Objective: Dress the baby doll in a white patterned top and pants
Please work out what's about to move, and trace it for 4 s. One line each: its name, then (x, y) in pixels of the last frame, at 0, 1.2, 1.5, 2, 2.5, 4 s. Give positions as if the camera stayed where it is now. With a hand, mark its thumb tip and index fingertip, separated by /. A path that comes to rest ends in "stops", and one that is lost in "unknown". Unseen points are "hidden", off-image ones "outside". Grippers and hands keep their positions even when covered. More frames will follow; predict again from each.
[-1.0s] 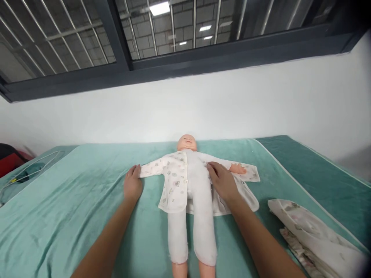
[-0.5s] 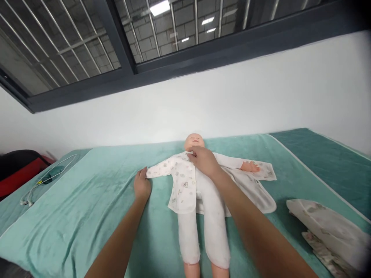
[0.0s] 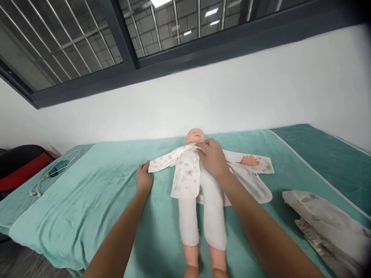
baby doll: (200, 185) (200, 185) (200, 185) (200, 188) (197, 194) (196, 186)
white patterned baby top: (190, 170) (191, 174) (191, 174) (221, 178) (221, 178) (201, 169)
left hand: (146, 173)/(148, 161) (140, 171)/(139, 162) (176, 158)/(177, 150) (229, 156)/(237, 147) (228, 154)/(233, 150) (222, 154)/(216, 149)

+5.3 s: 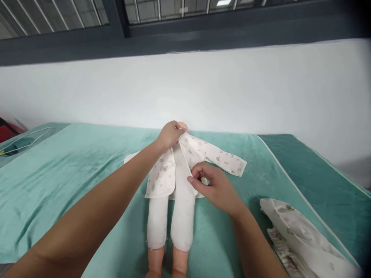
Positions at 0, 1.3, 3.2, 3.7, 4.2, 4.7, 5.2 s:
white patterned baby top: (185, 158) (176, 165) (165, 169) stops
white patterned baby pants: (299, 241) (299, 241) (299, 241) (274, 243) (197, 252) (152, 235) (140, 256)
left hand: (185, 129)/(180, 131) (126, 163)/(127, 161) outside unknown
right hand: (189, 177)/(195, 181) (200, 169)/(201, 173) (265, 267)/(258, 248) (289, 266)/(283, 262) (238, 260)/(230, 188) unknown

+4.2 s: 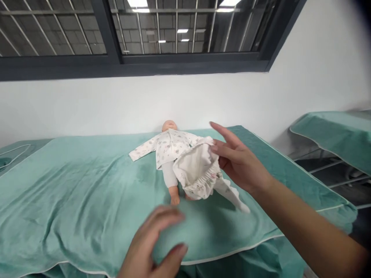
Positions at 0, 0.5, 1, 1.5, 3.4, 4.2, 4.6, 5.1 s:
white patterned baby pants: (200, 171) (180, 161) (179, 164) (184, 179) (184, 207) (181, 193) (177, 176) (175, 177)
left hand: (188, 261)/(195, 225) (180, 115)/(180, 123) (180, 111)/(184, 121) (179, 130)/(186, 130) unknown
right hand: (212, 145)/(207, 132) (198, 119)/(202, 120) (187, 148)/(186, 148) (188, 154)/(188, 159) (190, 192)/(187, 188) (196, 170)/(199, 174) (192, 156)/(194, 158) (174, 162)/(173, 157)

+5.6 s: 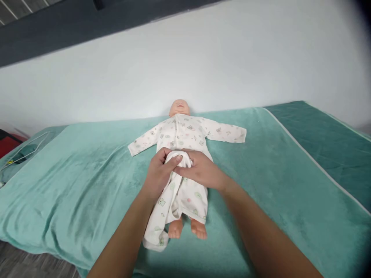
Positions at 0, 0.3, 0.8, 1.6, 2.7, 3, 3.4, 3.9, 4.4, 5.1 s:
white patterned baby pants: (177, 195) (179, 193) (182, 188) (183, 200) (182, 221) (181, 222) (177, 214) (179, 194) (180, 203) (178, 200)
left hand: (180, 155)/(175, 161) (190, 168)/(185, 168) (185, 149)/(185, 147) (178, 168)/(184, 171) (160, 218)/(163, 220) (160, 212)/(171, 213) (155, 180)/(158, 196) (159, 154)/(155, 169) (164, 203)/(163, 216) (154, 172)/(154, 180)
right hand: (176, 169)/(170, 164) (188, 154)/(192, 156) (182, 169)/(175, 158) (180, 172)/(173, 165) (182, 193)/(180, 193) (182, 195)/(189, 194) (179, 196)/(188, 195) (178, 169)/(176, 167) (177, 187)/(171, 182) (177, 188)/(179, 186)

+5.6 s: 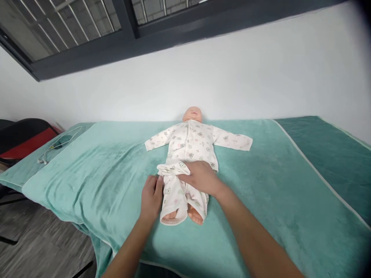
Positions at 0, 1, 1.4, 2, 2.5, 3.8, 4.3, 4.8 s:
white patterned baby top: (192, 142) (192, 142) (192, 142) (185, 137) (185, 139) (192, 150) (196, 154) (195, 152)
left hand: (161, 178)/(161, 188) (164, 177)/(164, 185) (160, 159)/(161, 163) (181, 156)/(180, 155) (178, 153)/(177, 156) (149, 149)/(149, 144) (161, 129)/(160, 133) (167, 138)/(170, 136)
right hand: (179, 173)/(182, 176) (186, 174)/(185, 173) (208, 155)/(209, 156) (191, 158)/(191, 156) (192, 155)/(194, 157) (237, 152)/(238, 144) (215, 128)/(214, 134) (214, 136)/(208, 126)

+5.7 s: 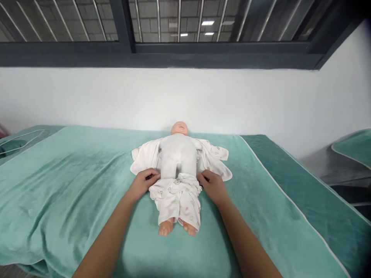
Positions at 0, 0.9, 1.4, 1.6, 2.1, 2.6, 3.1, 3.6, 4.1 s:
white patterned baby pants: (177, 198) (176, 199) (177, 196) (177, 190) (178, 184) stops
left hand: (160, 176)/(158, 180) (158, 180)/(156, 182) (159, 173)/(156, 175) (157, 162)/(155, 164) (162, 151)/(161, 156) (163, 166)/(164, 160) (165, 166)/(162, 164) (163, 154)/(159, 155) (166, 156)/(164, 155)
right hand: (197, 173)/(201, 183) (194, 189)/(199, 186) (198, 174)/(201, 179) (198, 166)/(200, 169) (193, 152)/(195, 157) (192, 168)/(192, 167) (192, 166)/(192, 166) (191, 160)/(189, 163) (189, 161)/(189, 159)

